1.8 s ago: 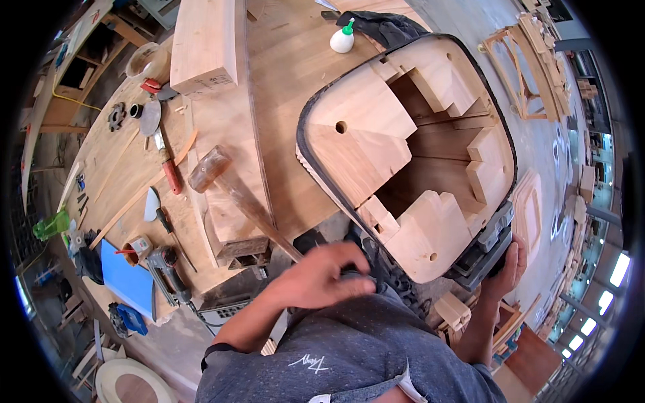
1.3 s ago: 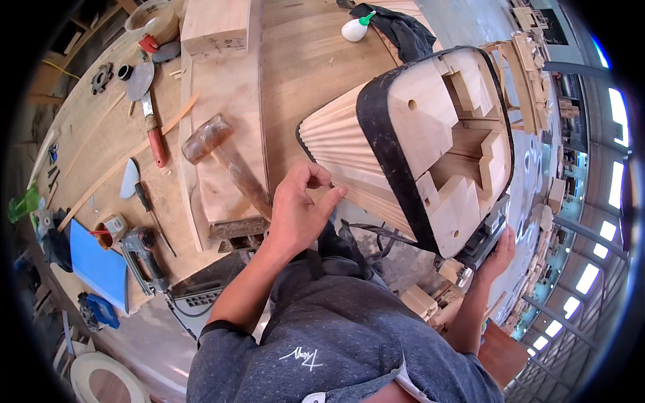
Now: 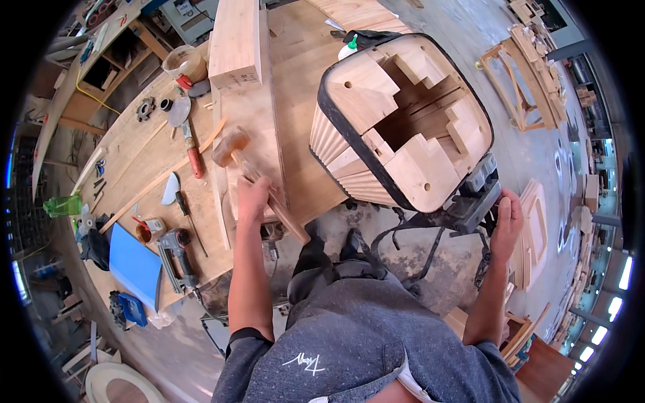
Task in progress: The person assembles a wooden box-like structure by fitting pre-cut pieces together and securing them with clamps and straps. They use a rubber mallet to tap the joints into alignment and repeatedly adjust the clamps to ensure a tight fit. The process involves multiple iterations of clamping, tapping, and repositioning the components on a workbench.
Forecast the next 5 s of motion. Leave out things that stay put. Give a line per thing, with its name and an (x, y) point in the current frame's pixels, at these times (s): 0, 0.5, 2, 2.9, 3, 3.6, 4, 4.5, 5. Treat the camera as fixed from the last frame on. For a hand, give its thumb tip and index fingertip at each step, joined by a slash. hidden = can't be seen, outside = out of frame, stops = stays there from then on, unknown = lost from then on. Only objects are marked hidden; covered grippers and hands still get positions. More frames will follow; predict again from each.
fluted wooden box: (398, 129) (398, 129) (417, 118) (393, 120) (388, 120) (376, 118) stops
amber rubber mallet with wooden handle: (250, 173) (335, 135) (426, 121) hidden hidden (453, 126) stops
metal band clamp with black strap: (474, 199) (491, 208) (430, 194) (276, 72) (272, 96) (280, 113) stops
metal band clamp with black strap: hidden hidden (387, 181) (469, 127) (467, 118) (464, 108) (465, 98) (442, 115) (464, 115)
left hand: (264, 179)/(257, 180) (388, 217)/(368, 175) (409, 182)/(427, 153) (274, 106)/(275, 94) (273, 125)/(273, 112) (289, 200)/(278, 190) (446, 131)/(449, 83) (449, 127)/(449, 94) (465, 115)/(440, 85)
right hand: (505, 198)/(498, 187) (502, 241)/(507, 198) (420, 162)/(414, 167) (487, 118)/(478, 126) (485, 106)/(477, 115) (475, 102)/(467, 97) (473, 147)/(470, 129) (448, 139)/(448, 121) (451, 91)/(437, 86)

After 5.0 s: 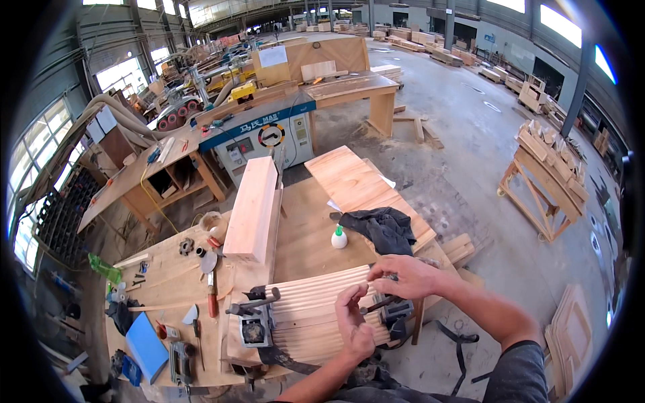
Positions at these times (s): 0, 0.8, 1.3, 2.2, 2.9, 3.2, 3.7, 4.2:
amber rubber mallet with wooden handle: (419, 302) (419, 302) hidden hidden (446, 293) (469, 315) (289, 401) (263, 386)
metal band clamp with black strap: (255, 324) (255, 324) (255, 324) (255, 324) (255, 324) (255, 324) (255, 324) (278, 325)
metal band clamp with black strap: (393, 305) (383, 308) (395, 303) (396, 292) stops
left hand: (376, 312)/(362, 285) (365, 264)/(371, 270) (382, 252)/(382, 254) (255, 320)/(232, 314) (281, 340)/(278, 340) (289, 349)/(287, 341) (271, 309)/(260, 273) (284, 305)/(287, 277)
right hand: (376, 288)/(371, 281) (371, 283)/(361, 279) (401, 265)/(390, 259) (445, 304)/(451, 298) (437, 314)/(440, 315) (461, 323)/(462, 312) outside/(346, 397) (311, 399)/(324, 393)

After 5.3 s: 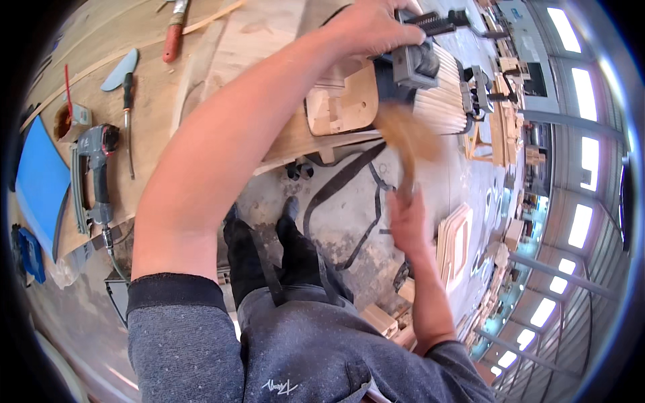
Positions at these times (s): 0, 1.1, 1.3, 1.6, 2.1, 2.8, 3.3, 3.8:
amber rubber mallet with wooden handle: (408, 161) (463, 131) (471, 131) (474, 142) (476, 122) (465, 126) (427, 152) (567, 242)
metal band clamp with black strap: (415, 60) (410, 50) (410, 50) (410, 50) (410, 50) (410, 50) (410, 50) (399, 49)
left hand: (419, 34)/(412, 17) (404, 110)/(375, 76) (410, 116)/(380, 82) (423, 134)/(385, 88) (414, 202)/(400, 154) (406, 179)/(383, 132) (429, 64)/outside (417, 57)/(399, 7)
right hand: (416, 208)/(416, 197) (434, 134)/(436, 138) (439, 135)/(442, 139) (451, 141)/(450, 141) (456, 140)/(452, 139) (439, 131)/(438, 132) (411, 177)/(412, 172) (560, 237)/(560, 211)

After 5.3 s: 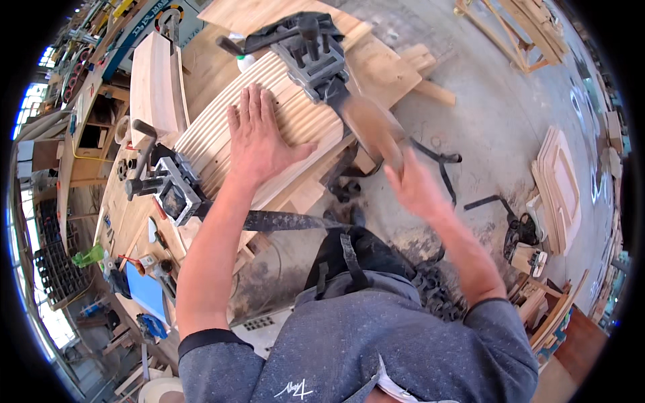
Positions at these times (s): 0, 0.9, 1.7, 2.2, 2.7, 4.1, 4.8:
amber rubber mallet with wooden handle: (383, 141) (386, 87) (396, 113) stops
left hand: (310, 144)/(263, 92) (268, 190)/(236, 129) (275, 178)/(216, 151) (331, 98)/(286, 62) (341, 100)/(316, 65) (331, 83)/(327, 42) (323, 72)/(321, 46)
right hand: (429, 156)/(431, 151) (392, 120)/(393, 99) (389, 87)/(388, 72) (324, 12)/outside (246, 92)/(241, 108) (330, 47)/(275, 46) (333, 58)/(294, 36)

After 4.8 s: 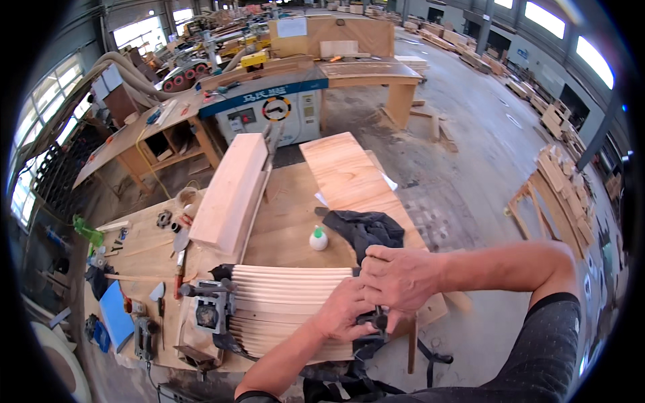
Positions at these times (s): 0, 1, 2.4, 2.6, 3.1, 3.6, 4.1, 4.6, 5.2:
amber rubber mallet with wooden handle: (413, 332) (413, 332) (413, 332) (413, 332) (413, 332) (413, 332) (413, 332) (413, 332) (409, 310)
metal band clamp with black strap: (211, 307) (211, 307) (224, 302) (227, 302) (222, 297) (213, 299) (217, 292) (217, 302) (217, 302)
metal band clamp with black strap: (373, 312) (377, 328) (373, 322) stops
left hand: (376, 327)/(386, 303) (372, 346)/(388, 318) (244, 319)/(229, 282) (244, 320)/(231, 287) (242, 314)/(225, 284) (244, 317)/(223, 284) (236, 309)/(222, 279) (225, 336)/(193, 314) (380, 343)/(332, 304)
right hand: (389, 327)/(373, 291) (387, 341)/(399, 305) (216, 293)/(227, 293) (224, 294)/(236, 297) (217, 296)/(220, 299) (188, 324)/(185, 322) (159, 322)/(157, 318) (424, 340)/(427, 337) (407, 326)/(406, 324)

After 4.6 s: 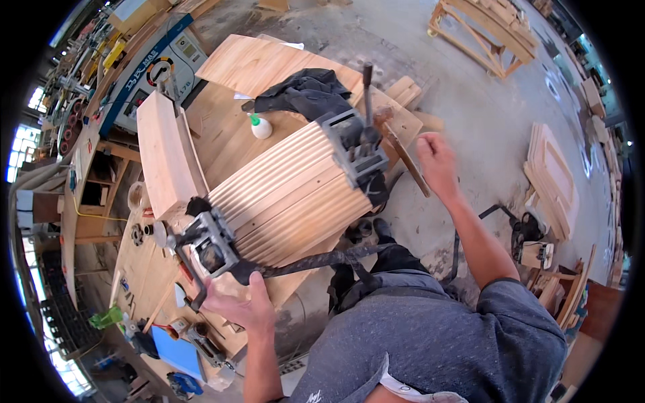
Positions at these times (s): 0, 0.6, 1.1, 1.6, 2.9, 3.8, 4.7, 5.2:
amber rubber mallet with wooden handle: (398, 146) (383, 141) (382, 130) (332, 106) (428, 101) (415, 215) (310, 267) outside
metal band clamp with black strap: (355, 146) (353, 147) (354, 151) (341, 154) (355, 151) stops
left hand: (239, 268)/(198, 271) (374, 164)/(302, 157) (372, 160)/(305, 158) (366, 169)/(310, 164) (356, 181)/(312, 153) (338, 179)/(311, 159) (284, 258)/(251, 244) (293, 253)/(250, 245)
right hand: (416, 146)/(417, 143) (395, 154)/(392, 154) (404, 143)/(400, 137) (374, 108)/(364, 99) (439, 131)/(439, 122) (430, 230)/(435, 220) (324, 294)/(324, 274) (306, 340)/(303, 331)

